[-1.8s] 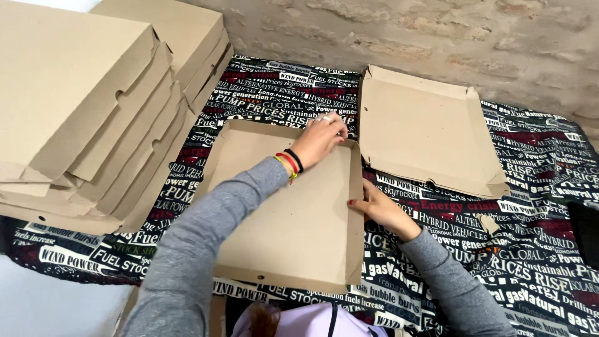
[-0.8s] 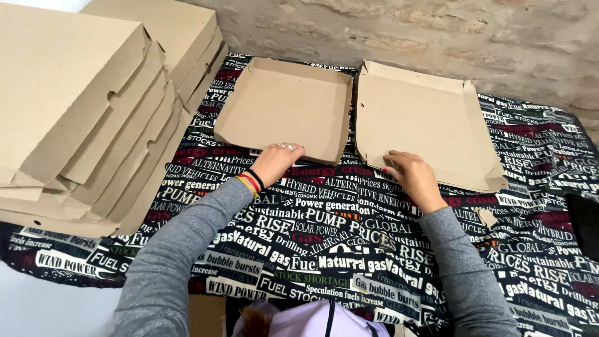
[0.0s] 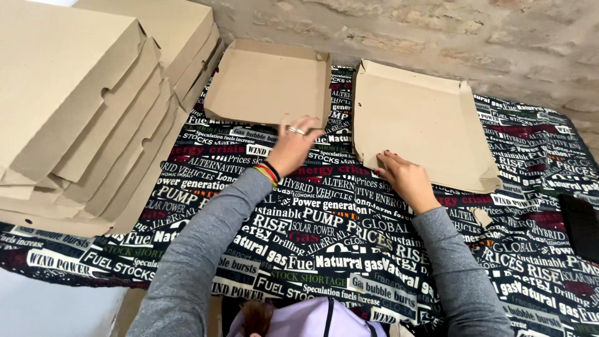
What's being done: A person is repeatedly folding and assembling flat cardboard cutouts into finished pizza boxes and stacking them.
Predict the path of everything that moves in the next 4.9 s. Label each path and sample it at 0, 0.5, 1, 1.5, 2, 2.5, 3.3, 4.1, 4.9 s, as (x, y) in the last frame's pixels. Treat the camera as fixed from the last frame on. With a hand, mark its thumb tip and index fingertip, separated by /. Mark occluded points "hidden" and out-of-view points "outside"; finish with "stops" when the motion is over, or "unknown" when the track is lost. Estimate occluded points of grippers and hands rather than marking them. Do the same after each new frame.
cardboard pizza box lid cutout: (419, 125) (417, 124) (417, 124) (419, 122) (354, 197) (364, 193) (388, 118) (313, 206) (312, 213)
left hand: (310, 143)/(322, 133) (366, 165)/(361, 159) (365, 162)/(367, 151) (352, 129)/(347, 117) (300, 128)/(304, 106) (300, 115)/(304, 83) (282, 95)/(284, 72) (268, 119)/(273, 109) (276, 119)/(280, 110)
right hand: (378, 170)/(376, 156) (380, 170)/(376, 156) (376, 166)/(376, 160) (401, 151)/(396, 145) (314, 272)/(307, 261) (439, 144)/(464, 114) (479, 135)/(485, 141) (402, 143)/(401, 130) (386, 145)/(383, 135)

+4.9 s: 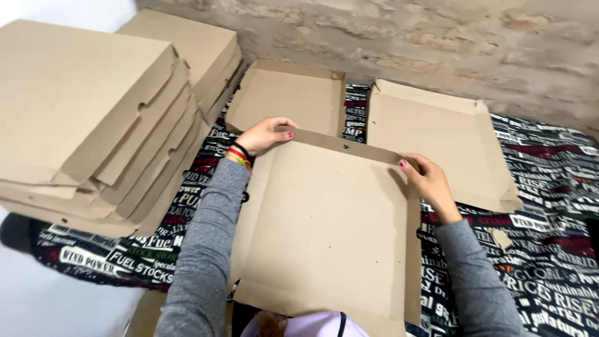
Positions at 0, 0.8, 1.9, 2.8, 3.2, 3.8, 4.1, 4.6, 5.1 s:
cardboard pizza box lid cutout: (328, 229) (323, 201) (307, 233) (340, 175) (318, 232) (325, 242) (324, 241) (343, 227) (328, 218)
left hand: (295, 136)/(299, 128) (267, 138)/(272, 126) (277, 152)/(282, 145) (263, 137)/(268, 121) (276, 156)/(284, 147) (285, 164)/(293, 159) (288, 159)/(295, 155) (281, 150)/(290, 141) (279, 147)/(286, 129)
right hand: (403, 163)/(400, 154) (420, 225)/(417, 236) (390, 170)/(385, 166) (431, 176)/(429, 170) (395, 171)/(396, 157) (393, 169)/(389, 164) (381, 173)/(378, 161) (419, 165)/(412, 157) (404, 179)/(401, 174)

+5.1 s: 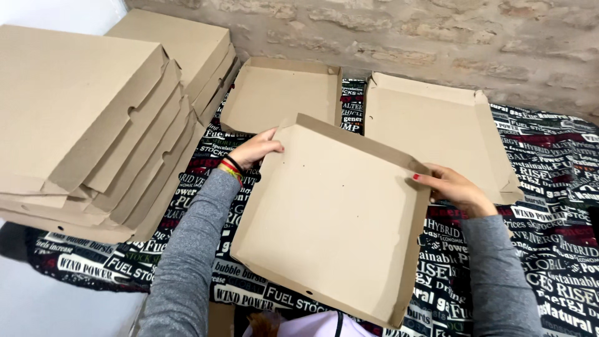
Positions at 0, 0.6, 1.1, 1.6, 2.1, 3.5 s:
folded cardboard pizza box base: (283, 95) (282, 99) (290, 189) (302, 177) hidden hidden
cardboard pizza box lid cutout: (335, 217) (426, 176) (455, 79) (299, 200) (298, 176) (296, 154)
left hand: (284, 147)/(290, 128) (271, 136)/(279, 136) (259, 220)/(259, 190) (207, 207)/(224, 181) (210, 184)/(226, 175) (234, 206)/(233, 181)
right hand: (412, 176)/(408, 171) (505, 219)/(504, 208) (522, 169)/(550, 148) (402, 230)/(398, 222) (362, 241)/(348, 217) (368, 192)/(365, 192)

